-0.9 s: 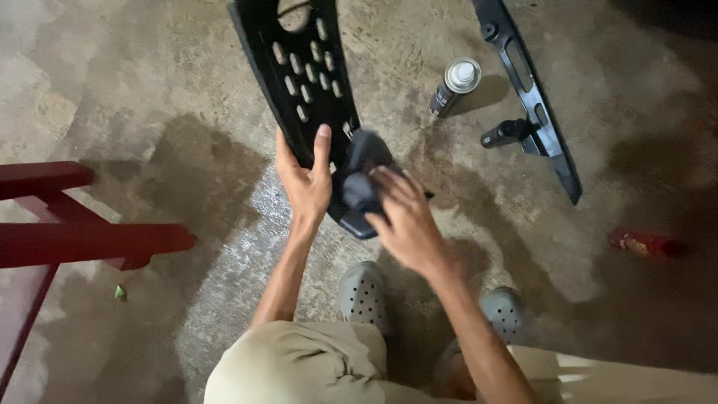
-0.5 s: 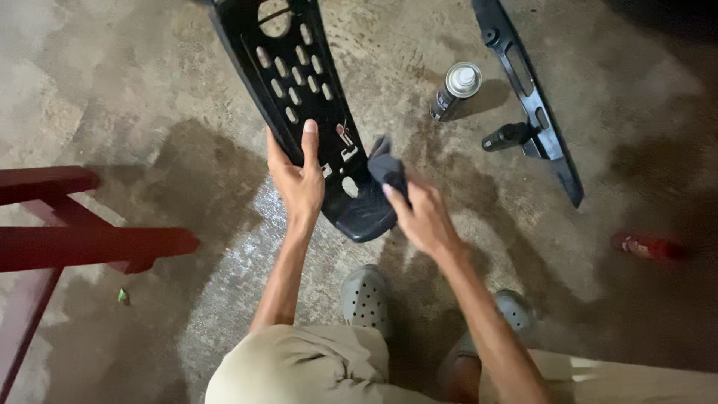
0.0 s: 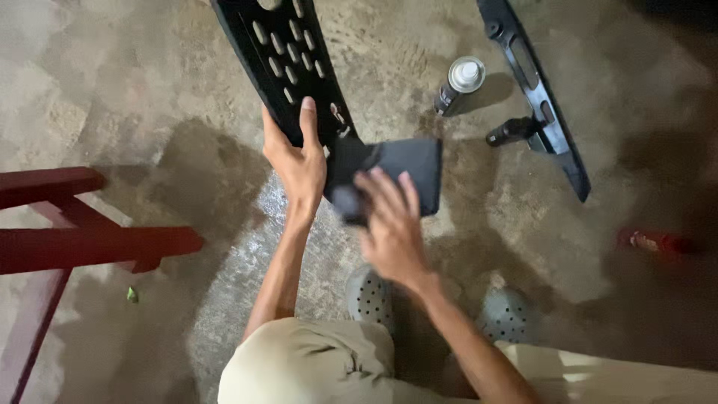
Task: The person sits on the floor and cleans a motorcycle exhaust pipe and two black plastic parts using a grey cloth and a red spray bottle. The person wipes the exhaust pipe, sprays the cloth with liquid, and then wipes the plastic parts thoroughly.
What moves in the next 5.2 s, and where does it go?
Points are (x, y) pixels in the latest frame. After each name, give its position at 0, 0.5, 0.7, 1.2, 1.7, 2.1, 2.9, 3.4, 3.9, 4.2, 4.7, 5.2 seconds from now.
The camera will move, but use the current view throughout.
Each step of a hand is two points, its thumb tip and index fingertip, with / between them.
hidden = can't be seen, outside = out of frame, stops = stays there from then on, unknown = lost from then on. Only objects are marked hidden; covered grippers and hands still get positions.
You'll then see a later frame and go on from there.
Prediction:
black perforated plastic guard: (298, 90) (294, 105) (311, 111) (309, 108) (337, 119) (328, 132) (374, 163) (384, 168) (380, 146) (362, 186) (362, 210) (364, 220)
grey cloth: (390, 175) (402, 189) (391, 174) (391, 189) (390, 213) (396, 187) (445, 170) (438, 166) (389, 189) (532, 156) (419, 113) (469, 95)
left hand: (306, 109)/(283, 94) (300, 112)/(287, 103) (302, 116)/(297, 107) (300, 116)/(296, 107) (324, 118)/(321, 117) (314, 134)/(318, 136) (360, 159)/(360, 153) (383, 192)/(365, 180) (364, 183)/(355, 166) (359, 175)/(351, 176) (342, 167)/(360, 186) (353, 179)/(363, 200)
right hand: (362, 231)/(363, 205) (366, 224)/(367, 198) (402, 181)/(385, 185) (362, 220)/(362, 209) (350, 254)/(349, 237) (410, 199)/(407, 215) (479, 169)/(457, 154) (444, 178)/(446, 176) (404, 188)/(391, 203) (636, 167)/(589, 124) (422, 161)/(405, 168) (439, 126)/(444, 109)

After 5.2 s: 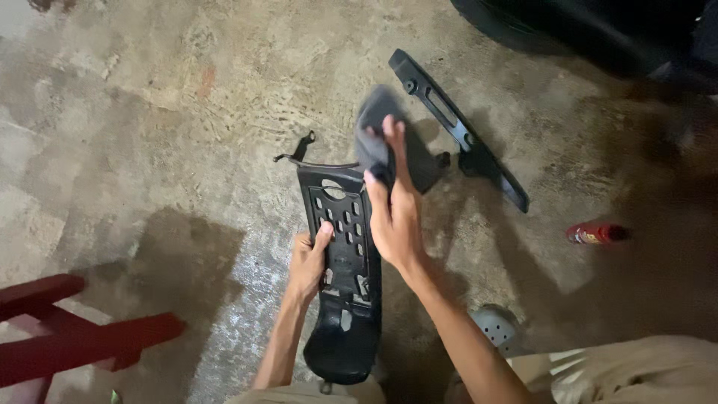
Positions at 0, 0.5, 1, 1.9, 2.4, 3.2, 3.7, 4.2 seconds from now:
black perforated plastic guard: (344, 260) (323, 235) (324, 225) (355, 230) (354, 246) (346, 218) (346, 215) (396, 135)
grey cloth: (390, 140) (420, 163) (369, 155) (408, 177) (429, 164) (443, 209) (439, 222) (503, 144)
left hand: (326, 228)/(339, 243) (322, 222)/(307, 230) (335, 226)/(312, 229) (357, 241)/(342, 236) (357, 226)/(342, 236) (331, 189)/(332, 214) (326, 188)/(335, 207) (375, 99)/(381, 141)
right hand: (375, 167)/(377, 154) (444, 156)/(424, 153) (355, 207)/(355, 174) (376, 191)/(388, 153) (468, 167)/(451, 168) (478, 184)/(468, 180) (468, 199)/(457, 207) (478, 82)/(469, 100)

